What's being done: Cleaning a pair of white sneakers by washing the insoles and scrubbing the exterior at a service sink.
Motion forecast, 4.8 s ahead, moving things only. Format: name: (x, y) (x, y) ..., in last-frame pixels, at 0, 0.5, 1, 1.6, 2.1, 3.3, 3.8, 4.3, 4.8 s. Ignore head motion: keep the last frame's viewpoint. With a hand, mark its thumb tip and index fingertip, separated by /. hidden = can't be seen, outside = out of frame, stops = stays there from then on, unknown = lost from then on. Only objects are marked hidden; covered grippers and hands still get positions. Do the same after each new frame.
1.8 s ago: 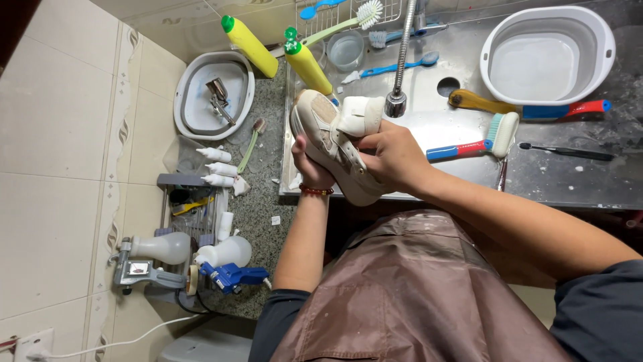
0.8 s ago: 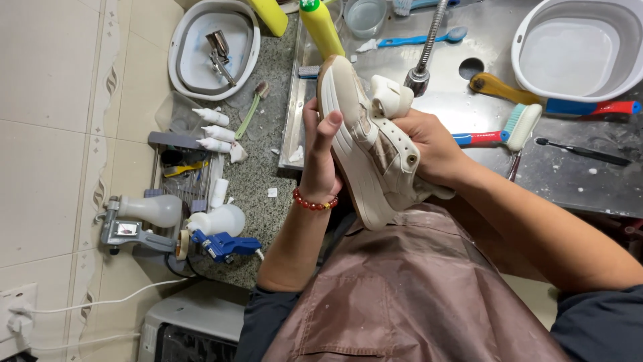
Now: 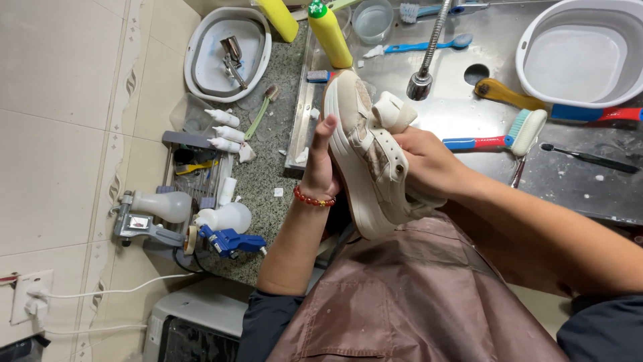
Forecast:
white and beige sneaker: (370, 153) (359, 161) (351, 152) (349, 158) (348, 152) (350, 150) (345, 152) (378, 154) (379, 154)
left hand: (329, 119)/(352, 99) (312, 117)/(344, 103) (301, 115)/(339, 95) (304, 123)/(338, 108) (303, 123)/(336, 103) (303, 146)/(325, 119) (301, 143)/(330, 114) (345, 143)/(341, 106) (361, 146)/(327, 109)
right hand: (383, 155)/(377, 154) (377, 183)/(366, 151) (391, 205)/(383, 188) (379, 229)/(383, 221) (385, 211)/(389, 208) (376, 188)/(363, 177) (381, 195)/(365, 188) (418, 165)/(394, 165) (413, 170)/(415, 150)

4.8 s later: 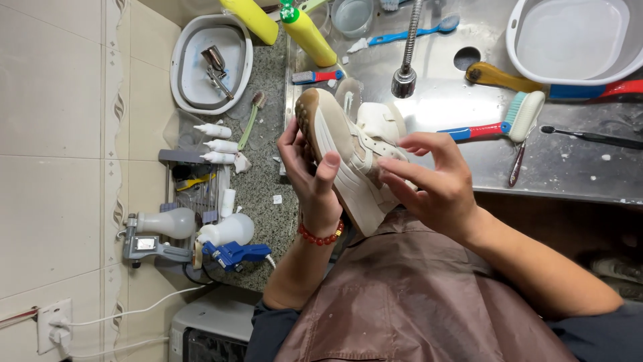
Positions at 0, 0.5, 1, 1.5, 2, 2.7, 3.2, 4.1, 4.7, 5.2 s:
white and beige sneaker: (352, 161) (354, 160) (355, 159) (352, 167) (335, 175) (325, 194) (314, 204) (334, 184) (333, 189) (329, 204)
left hand: (331, 156)/(297, 118) (333, 161)/(295, 118) (321, 167)/(296, 118) (316, 195)/(293, 127) (280, 199)/(290, 127) (265, 222)/(289, 134) (251, 219)/(295, 133) (272, 178)/(306, 116) (278, 180)/(311, 144) (275, 212)/(293, 175)
right hand: (388, 174)/(386, 155) (404, 163)/(407, 158) (411, 166)/(412, 150) (407, 178)/(400, 178) (401, 173)/(393, 153) (390, 255)/(375, 250) (357, 224)/(337, 182) (391, 208)/(375, 197) (384, 206)/(371, 205) (369, 230)/(364, 218)

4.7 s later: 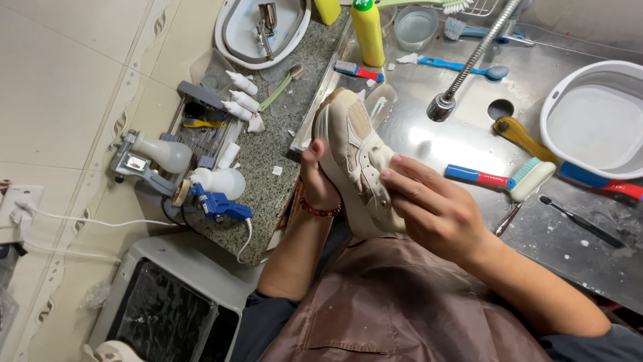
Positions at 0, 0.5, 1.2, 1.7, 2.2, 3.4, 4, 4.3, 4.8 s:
white and beige sneaker: (360, 166) (348, 181) (338, 200) (319, 232) (306, 235) (354, 186) (362, 168) (357, 168) (357, 183)
left hand: (311, 140)/(351, 120) (292, 171)/(319, 146) (302, 219)/(301, 174) (293, 288)/(266, 197) (254, 287)/(265, 178) (327, 147)/(368, 145) (352, 179)/(358, 187) (358, 177)/(358, 185) (361, 186)/(361, 177)
right hand: (405, 196)/(394, 190) (381, 215)/(382, 201) (372, 218)/(368, 183) (366, 250)/(362, 227) (348, 273)/(357, 235) (374, 207)/(378, 178) (368, 190)/(379, 176) (362, 195)/(375, 180) (340, 129)/(338, 118)

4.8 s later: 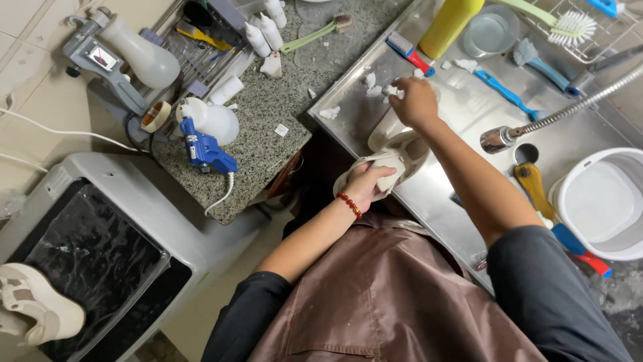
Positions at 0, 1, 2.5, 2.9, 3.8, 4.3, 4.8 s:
white and beige sneaker: (387, 166) (388, 156) (434, 179) (431, 178) (434, 177) (430, 173) (429, 173)
small white sponge piece: (466, 65) (461, 57) (453, 188) (444, 185) (441, 196) (437, 177) (434, 193)
left hand: (392, 171)/(392, 162) (381, 160)/(384, 155) (416, 193)/(428, 174) (421, 193)/(428, 177) (421, 191)/(429, 173) (419, 191)/(425, 171) (417, 190)/(423, 170)
right hand: (390, 101)/(391, 88) (436, 72)/(439, 60) (457, 196)/(465, 191) (444, 188)/(450, 184) (447, 196)/(452, 190) (445, 184)/(452, 181) (443, 195)/(447, 192)

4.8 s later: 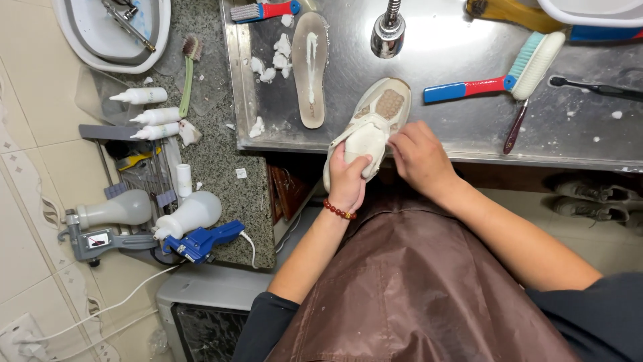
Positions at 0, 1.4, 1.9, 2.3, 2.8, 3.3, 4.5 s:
white and beige sneaker: (369, 128) (370, 108) (377, 99) (379, 113) (370, 123) (372, 129) (368, 106)
small white sponge piece: (392, 138) (273, 25) stops
left hand: (369, 156)/(362, 128) (367, 111)/(363, 95) (371, 84)/(363, 76) (363, 79)/(370, 77) (352, 114)/(350, 107) (355, 129)/(354, 118) (353, 112)/(350, 97)

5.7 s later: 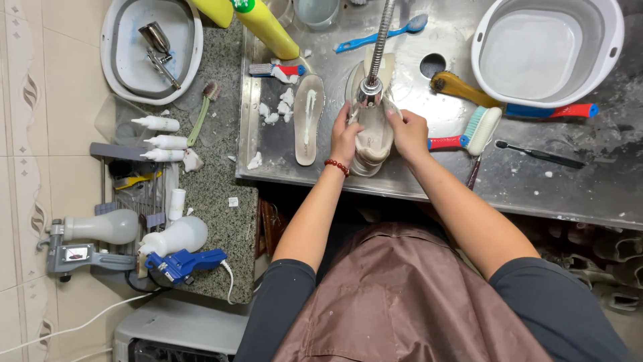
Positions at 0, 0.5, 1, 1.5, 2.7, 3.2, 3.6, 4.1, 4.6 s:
white and beige sneaker: (371, 123) (353, 115) (356, 126) (362, 143) (355, 150) (348, 131) (354, 100) (336, 117) (327, 127)
left hand: (358, 125)/(348, 102) (343, 118)/(329, 104) (352, 128)/(351, 126) (351, 136)/(365, 141) (341, 143)/(357, 143) (346, 130)/(343, 122) (355, 107)/(331, 84) (346, 133)/(305, 123) (309, 125)/(331, 120)
right hand: (389, 116)/(389, 117) (376, 115)/(379, 119) (375, 108)/(376, 109) (379, 85)/(372, 89) (374, 71)/(368, 69) (423, 8)/outside (412, 62)/(425, 29) (370, 110)/(356, 114) (357, 110)/(338, 117)

